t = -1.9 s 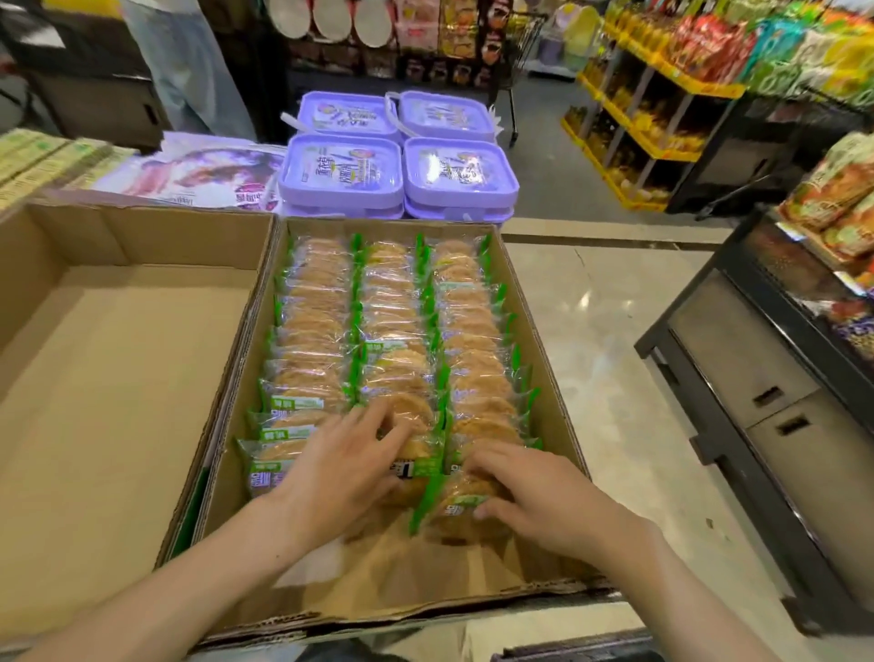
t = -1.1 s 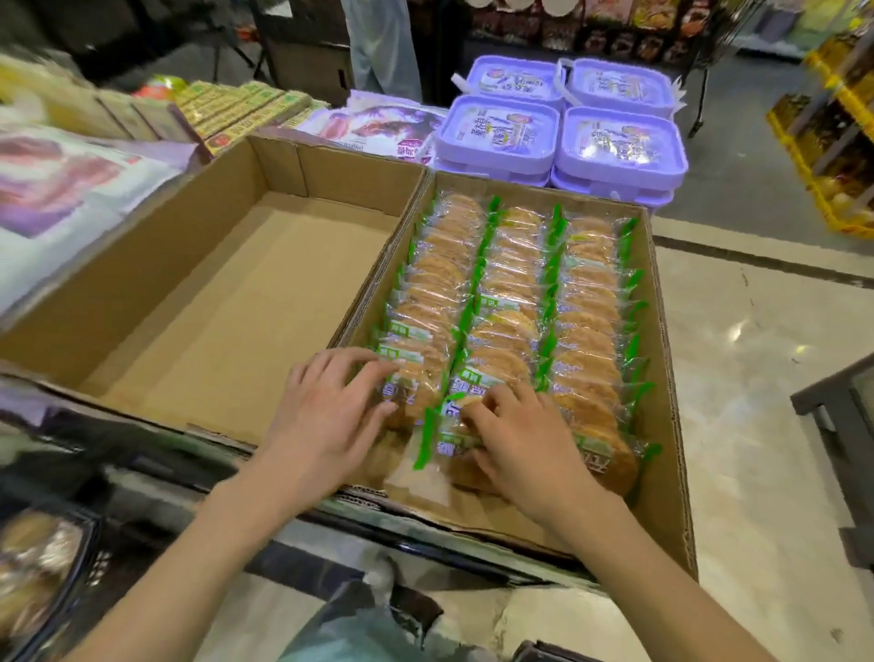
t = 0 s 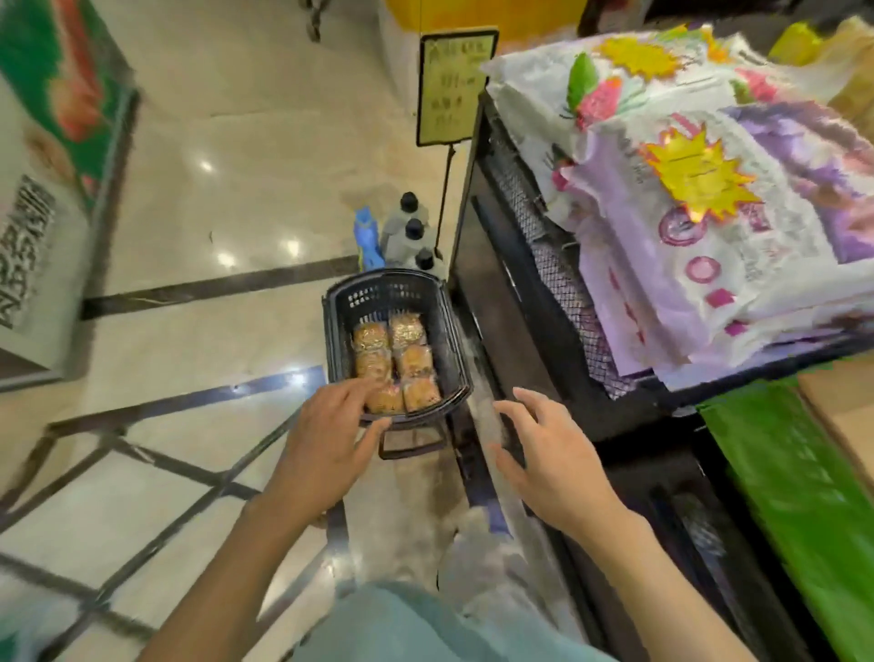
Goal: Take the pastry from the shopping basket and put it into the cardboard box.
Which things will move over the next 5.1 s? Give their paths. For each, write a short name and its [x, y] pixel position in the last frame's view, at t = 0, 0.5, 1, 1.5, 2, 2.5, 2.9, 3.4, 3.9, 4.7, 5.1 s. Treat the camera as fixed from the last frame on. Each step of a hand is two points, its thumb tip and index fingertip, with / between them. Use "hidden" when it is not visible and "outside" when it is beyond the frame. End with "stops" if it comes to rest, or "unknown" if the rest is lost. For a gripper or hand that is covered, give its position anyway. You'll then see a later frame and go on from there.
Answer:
round pastry in clear wrapper: [385, 399] [385, 399] [381, 397] [381, 358] [668, 23] outside outside outside outside stops
round pastry in clear wrapper: [421, 393] [421, 393] [419, 391] [415, 351] [784, 111] outside outside outside outside stops
left hand: [384, 422]/[377, 390] [374, 348]/[360, 352] [390, 398]/[372, 405] [383, 358]/[369, 358] [670, 49]/outside outside outside outside outside [367, 335]/[358, 329] [382, 364]/[354, 368]
right hand: [494, 453]/[499, 410] [419, 345]/[435, 341] [412, 391]/[437, 386] [414, 348]/[428, 343] [790, 113]/[841, 98] outside outside outside outside [398, 340]/[412, 330] [409, 363]/[435, 357]

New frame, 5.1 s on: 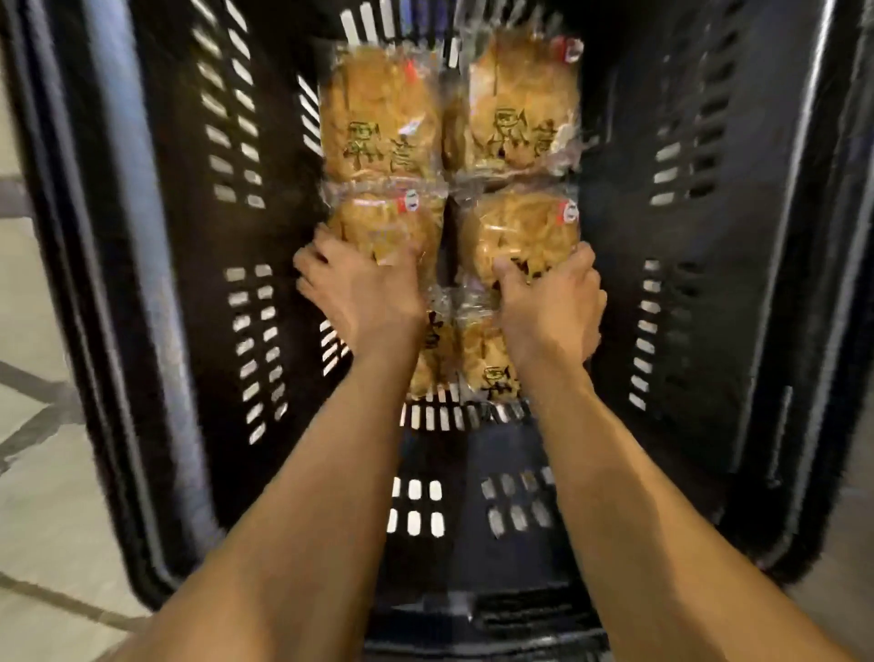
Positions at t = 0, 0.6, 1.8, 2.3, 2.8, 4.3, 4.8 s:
round pastry in clear wrapper: [519, 239] [540, 239] hidden hidden hidden hidden hidden
round pastry in clear wrapper: [382, 116] [382, 116] [382, 116] [382, 116] [382, 116] [382, 116] [397, 106]
left hand: [409, 242]/[316, 233] [439, 267]/[389, 247] unknown
right hand: [502, 253]/[588, 243] [525, 264]/[600, 242] unknown

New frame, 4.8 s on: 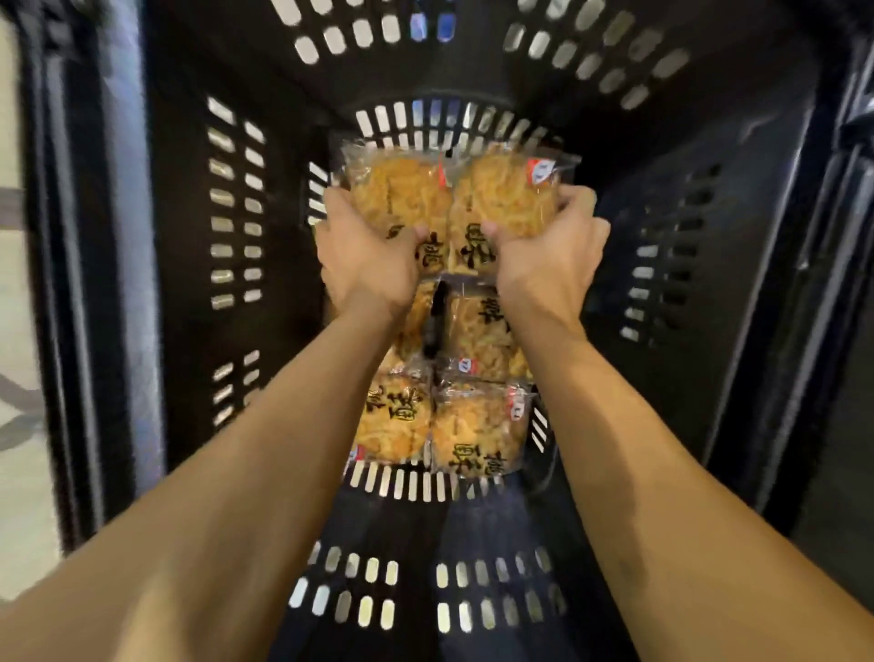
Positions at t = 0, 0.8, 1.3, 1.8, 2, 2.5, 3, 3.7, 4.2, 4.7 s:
round pastry in clear wrapper: hidden [367, 216] [367, 216] [367, 216] [367, 216] [367, 216] [367, 216] [367, 216] [367, 216] [393, 209]

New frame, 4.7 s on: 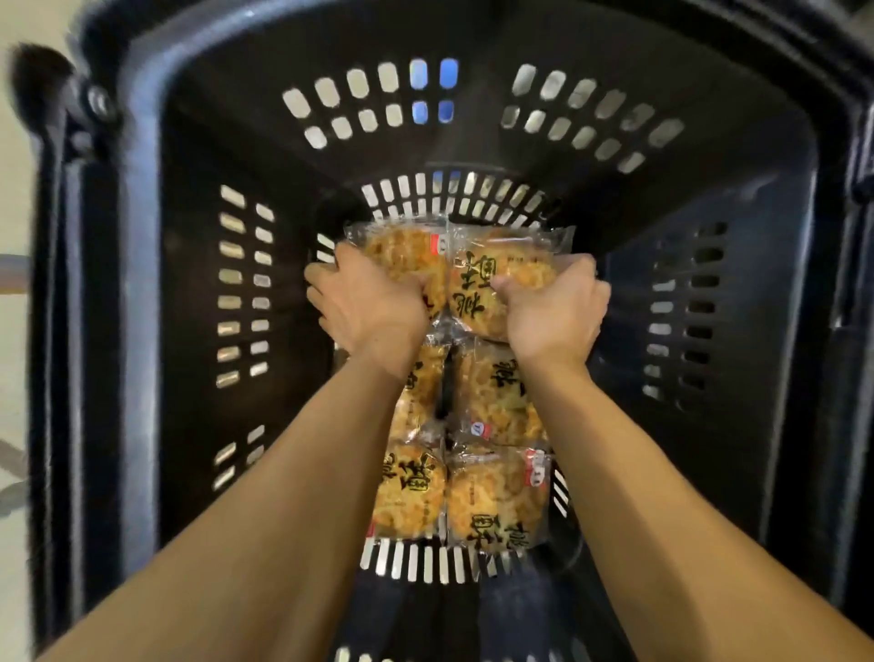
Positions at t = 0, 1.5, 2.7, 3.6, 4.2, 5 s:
round pastry in clear wrapper: hidden hidden hidden hidden [208, 302] [423, 259]

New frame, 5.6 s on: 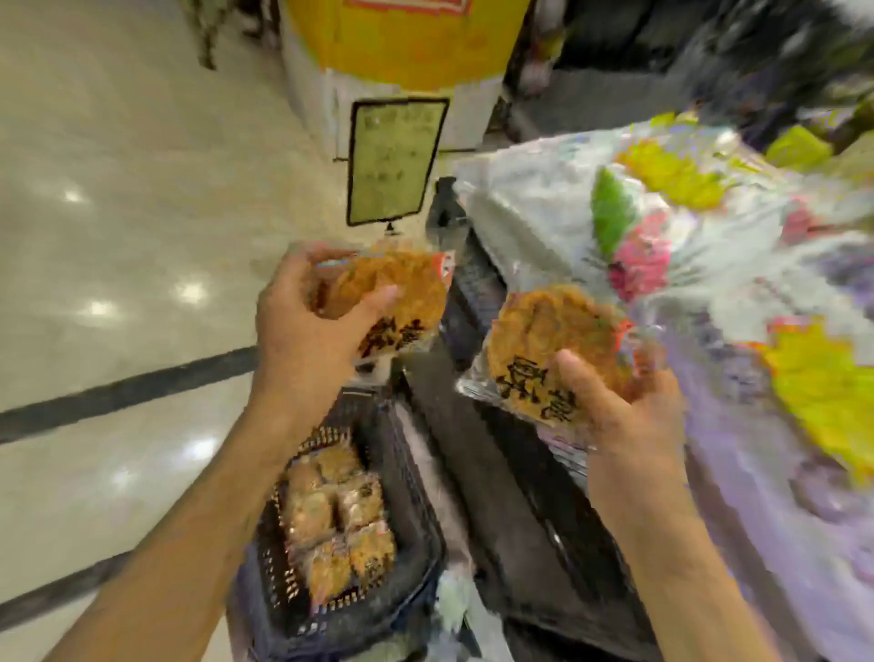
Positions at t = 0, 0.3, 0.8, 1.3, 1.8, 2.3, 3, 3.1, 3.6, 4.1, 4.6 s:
round pastry in clear wrapper: [389, 303] outside outside outside outside hidden hidden hidden hidden hidden hidden
round pastry in clear wrapper: [557, 355] hidden outside outside outside stops
round pastry in clear wrapper: [310, 516] [310, 516] [310, 516] [310, 516] [310, 516] [310, 516] [310, 516] [310, 516] [318, 507] [316, 508] [319, 421]
round pastry in clear wrapper: [359, 501] [359, 501] [359, 501] [359, 501] [359, 501] [359, 501] [359, 501] [359, 501] [361, 493] [357, 495] [428, 403]

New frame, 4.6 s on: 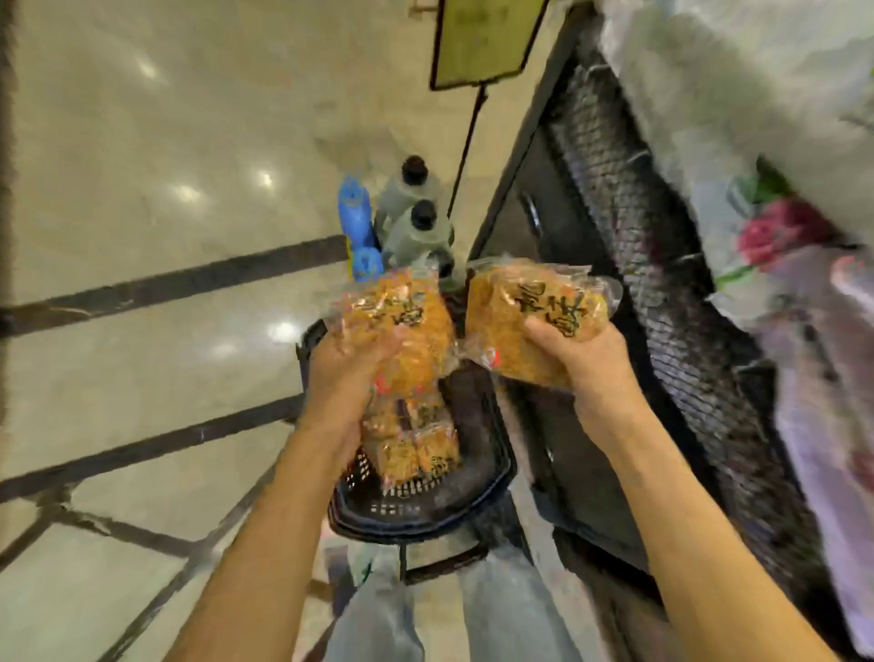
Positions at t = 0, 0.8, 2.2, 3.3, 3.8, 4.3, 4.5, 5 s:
round pastry in clear wrapper: [400, 330] hidden outside hidden hidden hidden hidden hidden
round pastry in clear wrapper: [535, 322] hidden outside hidden hidden hidden hidden hidden
round pastry in clear wrapper: [395, 457] [395, 457] [395, 457] [395, 457] [395, 457] [402, 458] [397, 455] [360, 367]
round pastry in clear wrapper: [437, 448] [437, 448] [437, 448] [437, 448] [437, 448] [432, 448] [428, 440] [474, 361]

